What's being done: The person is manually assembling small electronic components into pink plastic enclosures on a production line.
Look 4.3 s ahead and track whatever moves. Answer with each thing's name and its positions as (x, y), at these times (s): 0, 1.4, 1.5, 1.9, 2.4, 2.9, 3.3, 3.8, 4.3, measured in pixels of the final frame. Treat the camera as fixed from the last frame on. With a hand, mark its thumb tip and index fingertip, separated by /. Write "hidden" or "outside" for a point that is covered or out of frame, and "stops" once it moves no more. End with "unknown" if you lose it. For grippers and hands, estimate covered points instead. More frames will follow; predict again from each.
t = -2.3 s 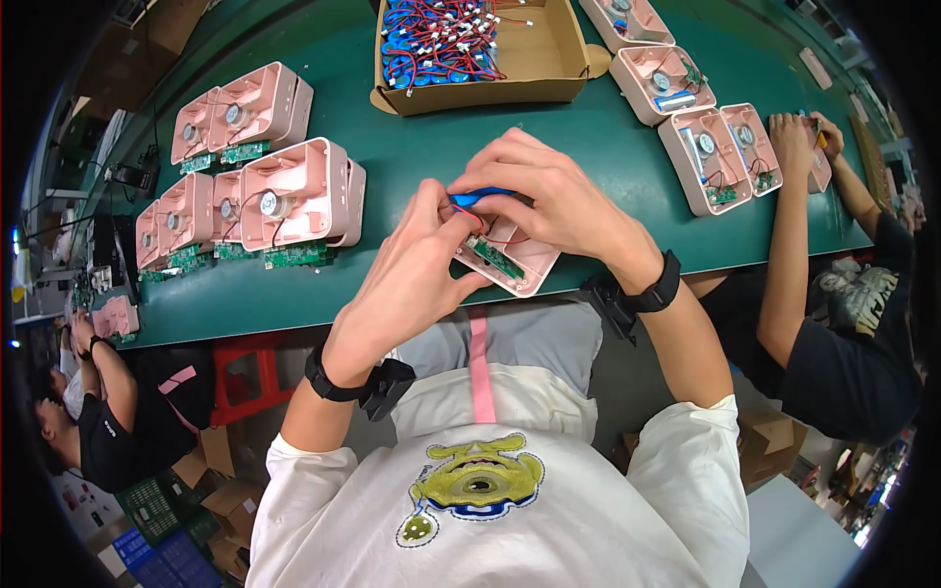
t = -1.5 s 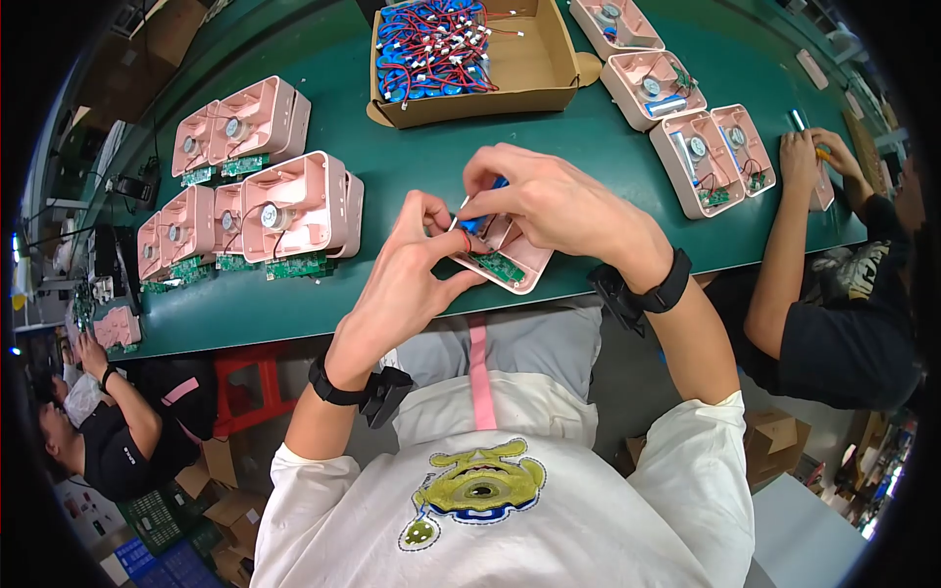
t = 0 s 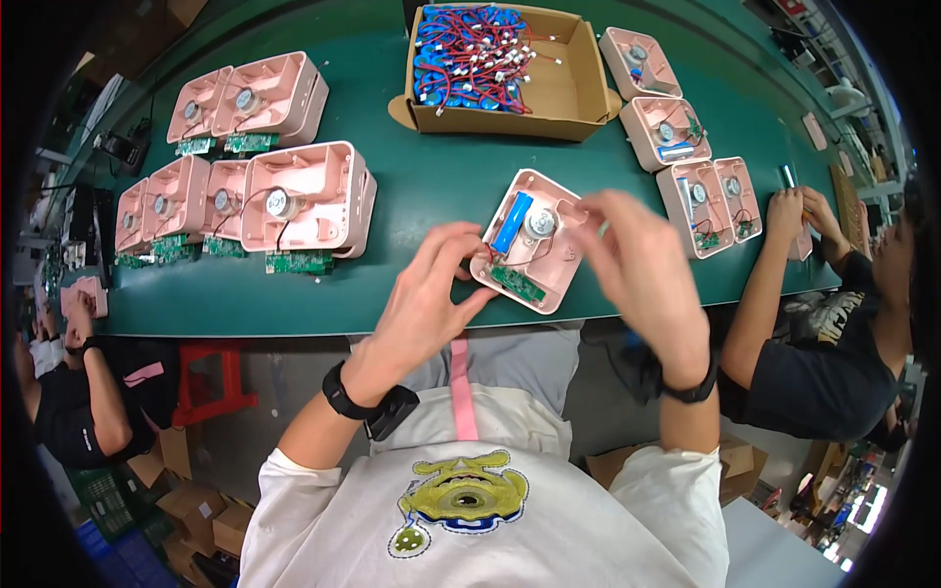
pink enclosure with speaker and circuit board: (531, 241) (690, 217) stops
pink enclosure with speaker and circuit board: (300, 198) (291, 201) (292, 201) (493, 232) (538, 251) (544, 251) (544, 251) (527, 250) (523, 247)
blue battery with wire lead: (513, 222) (676, 216) stops
left hand: (494, 297)/(491, 240) (261, 241)/(242, 221) (262, 243)/(243, 222) (431, 271)/(407, 246) (498, 241)/(485, 223) (497, 234)/(484, 220) (487, 222)/(488, 210) (494, 227)/(497, 211) (497, 233)/(503, 210)
right hand: (563, 259)/(570, 218) (330, 242)/(289, 153) (331, 241)/(286, 157) (491, 290)/(531, 214) (528, 199)/(563, 158) (588, 169)/(572, 159) (587, 186)/(574, 187) (528, 225)/(529, 223) (525, 227)/(523, 223)

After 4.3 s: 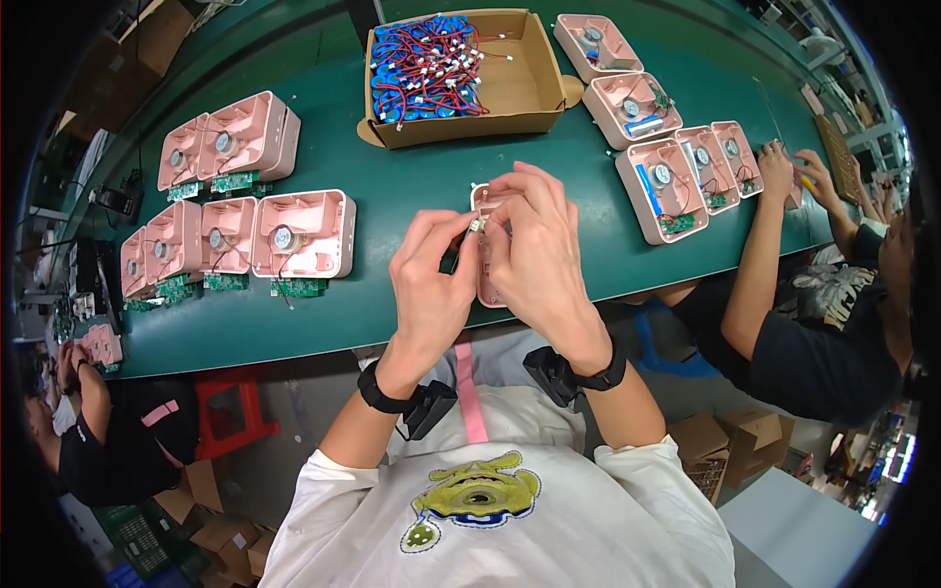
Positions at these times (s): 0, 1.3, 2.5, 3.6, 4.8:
pink enclosure with speaker and circuit board: (500, 247) (525, 250) (527, 246) (519, 260) (494, 235)
blue battery with wire lead: hidden hidden (580, 193) hidden (528, 221)
left hand: (473, 237)/(475, 214) (477, 224)/(482, 209) (477, 218)/(474, 209) (483, 224)/(476, 217) (464, 225)/(456, 211)
right hand: (499, 227)/(497, 224) (496, 62)/(503, 53) (587, 113)/(556, 104) (509, 218)/(509, 219) (538, 235)/(543, 205)

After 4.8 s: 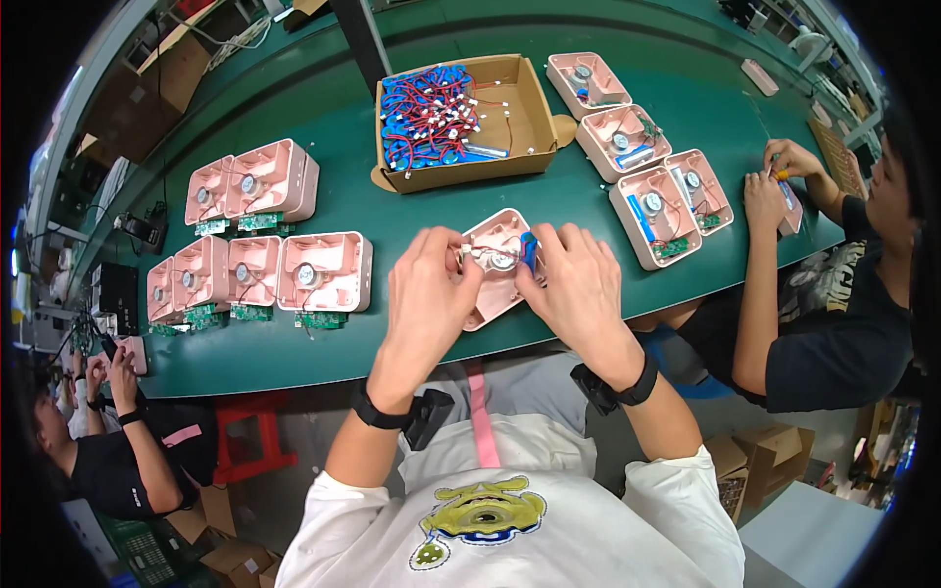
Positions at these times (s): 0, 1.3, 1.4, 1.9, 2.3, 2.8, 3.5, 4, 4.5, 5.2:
pink enclosure with speaker and circuit board: (497, 268) (499, 294) (498, 295) (494, 293) (494, 295) (509, 291) (628, 251) (632, 236) stops
pink enclosure with speaker and circuit board: (324, 272) (324, 272) (324, 272) (324, 272) (324, 272) (324, 272) (324, 272) (324, 272) (326, 273) (474, 301)
blue battery with wire lead: (528, 253) (498, 266) (497, 267) (501, 266) (499, 268) (512, 264) (600, 253) (621, 252) (613, 244) (613, 244)
left hand: (469, 259)/(462, 247) (460, 290)/(448, 264) (461, 290)/(449, 264) (454, 279)/(450, 258) (448, 289)/(454, 263) (449, 301)/(457, 269) (531, 343)/(536, 281) (399, 323)/(407, 305) (327, 309)/(285, 298) (438, 287)/(421, 239)
right hand: (538, 266)/(540, 237) (509, 269)/(501, 256) (511, 270)/(503, 256) (532, 274)/(533, 259) (528, 276)/(530, 260) (536, 273)/(540, 258) (551, 297)/(594, 235) (622, 275)/(629, 228) (364, 292)/(339, 256) (448, 269)/(435, 253)

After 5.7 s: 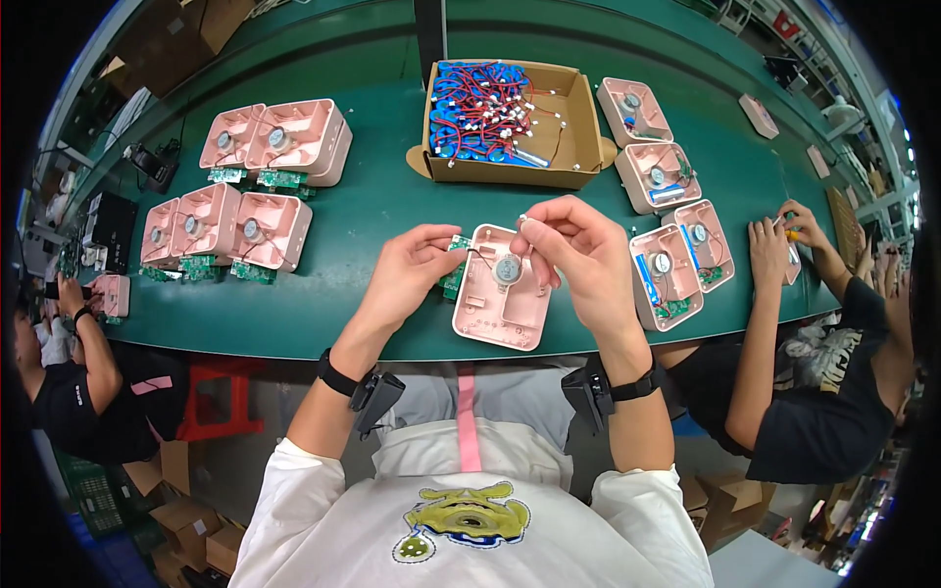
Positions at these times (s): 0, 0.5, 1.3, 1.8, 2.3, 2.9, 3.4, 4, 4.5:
blue battery with wire lead: hidden hidden hidden hidden hidden (576, 129) (580, 215) hidden hidden
right hand: (528, 223)/(522, 220) (525, 233)/(523, 237) (492, 248)/(497, 247) (496, 234)/(505, 230) (579, 167)/(579, 158) (624, 93)/(610, 83) (621, 160)/(599, 159) (510, 235)/(515, 239) (497, 243)/(503, 245)

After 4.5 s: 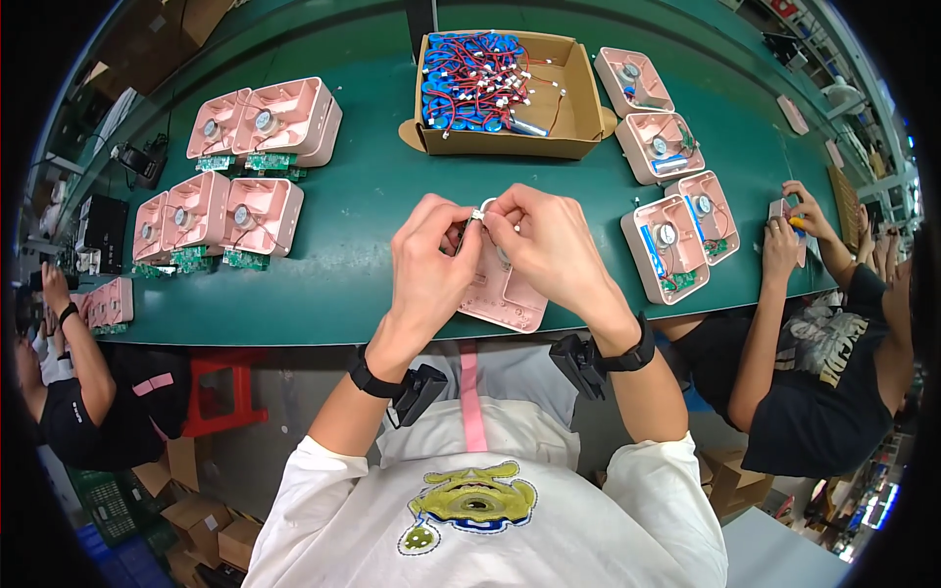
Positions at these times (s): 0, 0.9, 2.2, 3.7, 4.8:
pink enclosure with speaker and circuit board: (504, 272) (508, 253) (497, 267) (595, 262) (694, 245)
blue battery with wire lead: hidden (525, 261) (481, 234) (581, 278) (683, 245)
left hand: (476, 223)/(472, 216) (484, 217)/(481, 202) (456, 256)/(449, 241) (557, 357)/(544, 277) (152, 231)/(157, 233)
right hand: (495, 217)/(502, 219) (535, 277)/(535, 250) (505, 243)/(486, 221) (547, 305)/(611, 247) (303, 272)/(277, 214)

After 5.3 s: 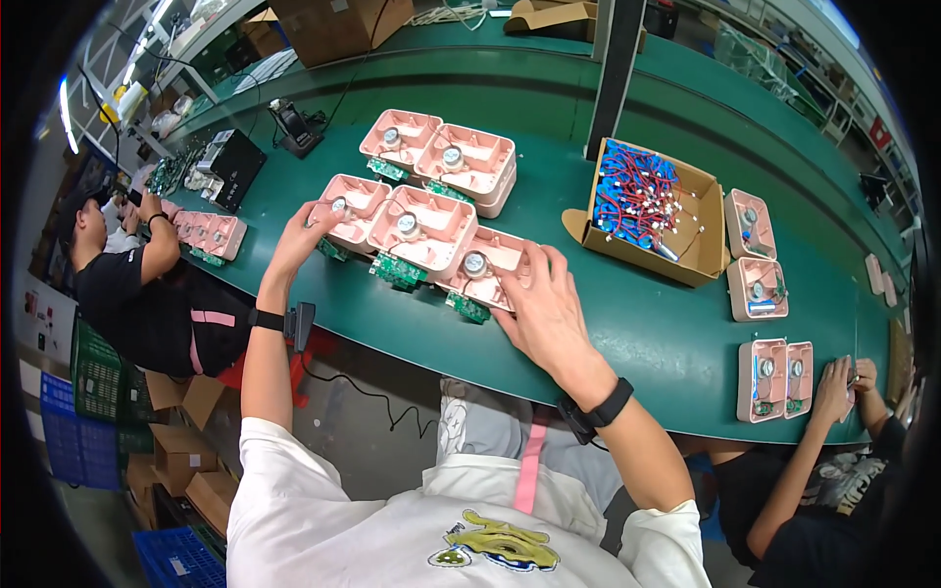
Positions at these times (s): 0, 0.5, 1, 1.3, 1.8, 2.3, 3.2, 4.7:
pink enclosure with speaker and circuit board: (491, 269) (555, 293) (615, 324) (615, 325) (637, 357) (638, 364) stops
pink enclosure with speaker and circuit board: (421, 229) (486, 244) stops
pink enclosure with speaker and circuit board: (350, 209) (402, 218) stops
left hand: (339, 212)/(331, 205) (390, 223)/(364, 200) (493, 300)/(498, 279) (561, 373)/(553, 337) (594, 334)/(588, 323) (596, 330)/(593, 318) (601, 331)/(596, 319) (610, 342)/(617, 327)
right hand: (504, 313)/(502, 272) (564, 337)/(577, 299) (609, 374)/(638, 345) (648, 375)/(643, 353) (645, 346)/(637, 337) (669, 335)/(661, 326) (642, 357)/(642, 353) (630, 335)/(634, 334)

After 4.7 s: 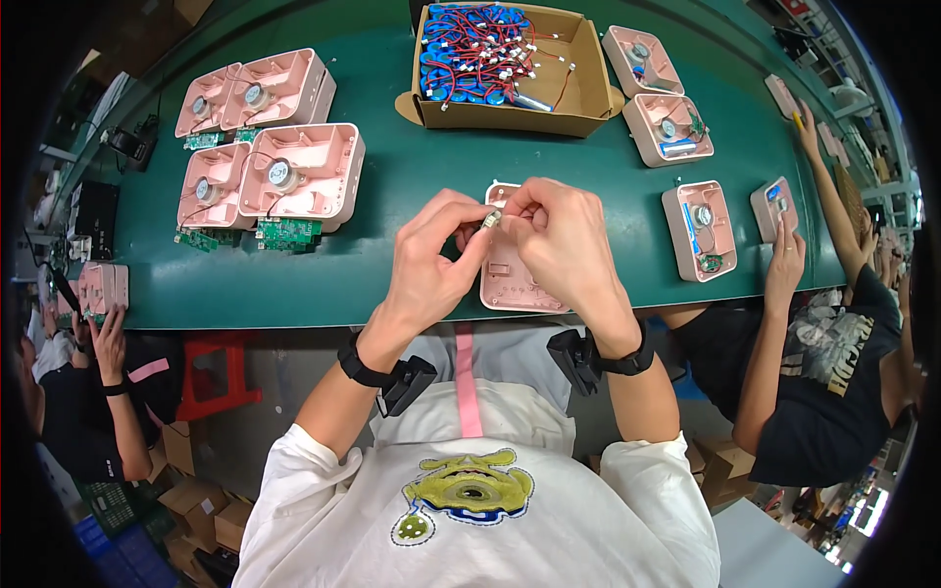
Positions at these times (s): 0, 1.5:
blue battery with wire lead: (532, 104) (561, 193)
left hand: (486, 230)/(487, 211) (478, 208)/(476, 201)
right hand: (508, 215)/(513, 212) (602, 114)/(588, 107)

